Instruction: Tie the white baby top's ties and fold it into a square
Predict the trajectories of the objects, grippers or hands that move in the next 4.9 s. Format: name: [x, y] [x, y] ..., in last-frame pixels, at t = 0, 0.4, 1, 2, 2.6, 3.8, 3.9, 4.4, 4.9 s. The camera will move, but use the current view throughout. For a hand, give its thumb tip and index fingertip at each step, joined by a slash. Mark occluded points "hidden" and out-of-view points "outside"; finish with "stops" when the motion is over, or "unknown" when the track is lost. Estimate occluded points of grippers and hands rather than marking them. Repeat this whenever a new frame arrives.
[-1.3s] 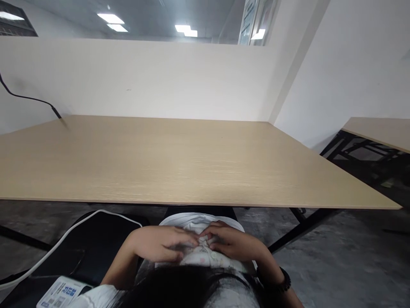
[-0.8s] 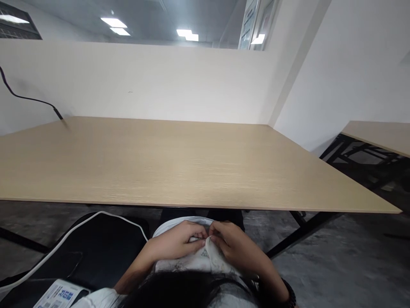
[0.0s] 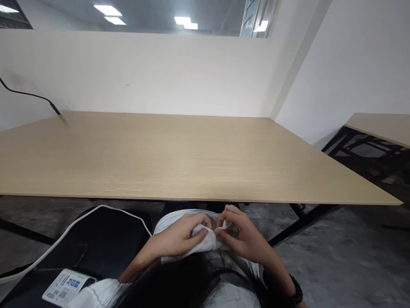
white patterned baby top: [206, 240] [203, 237] [206, 231] [203, 235] [202, 232] [202, 233] [202, 235] [206, 240] [206, 223]
left hand: [209, 234]/[213, 235] [213, 235]/[216, 233] [201, 217]/[201, 224] [195, 229]/[205, 229] [209, 235]/[205, 234] [181, 222]/[182, 223] [184, 228]/[184, 229] [182, 217]/[178, 224] [174, 187]/[174, 191]
right hand: [217, 231]/[219, 231] [210, 241]/[216, 243] [221, 227]/[219, 222] [210, 226]/[207, 226] [212, 224]/[215, 226] [230, 220]/[222, 217] [225, 223]/[220, 221] [236, 233]/[232, 225] [258, 234]/[265, 225]

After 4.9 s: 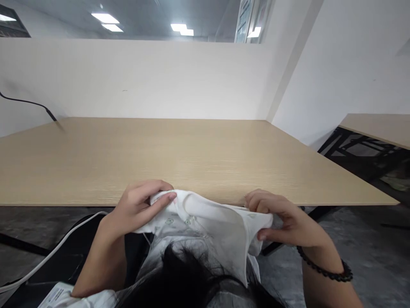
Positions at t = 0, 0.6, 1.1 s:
white patterned baby top: [205, 231] [208, 175] [208, 174]
left hand: [172, 194]/[172, 199] [185, 133]/[178, 136] [174, 155]/[170, 153]
right hand: [258, 241]/[265, 231] [239, 133]/[246, 141] [220, 146]/[220, 145]

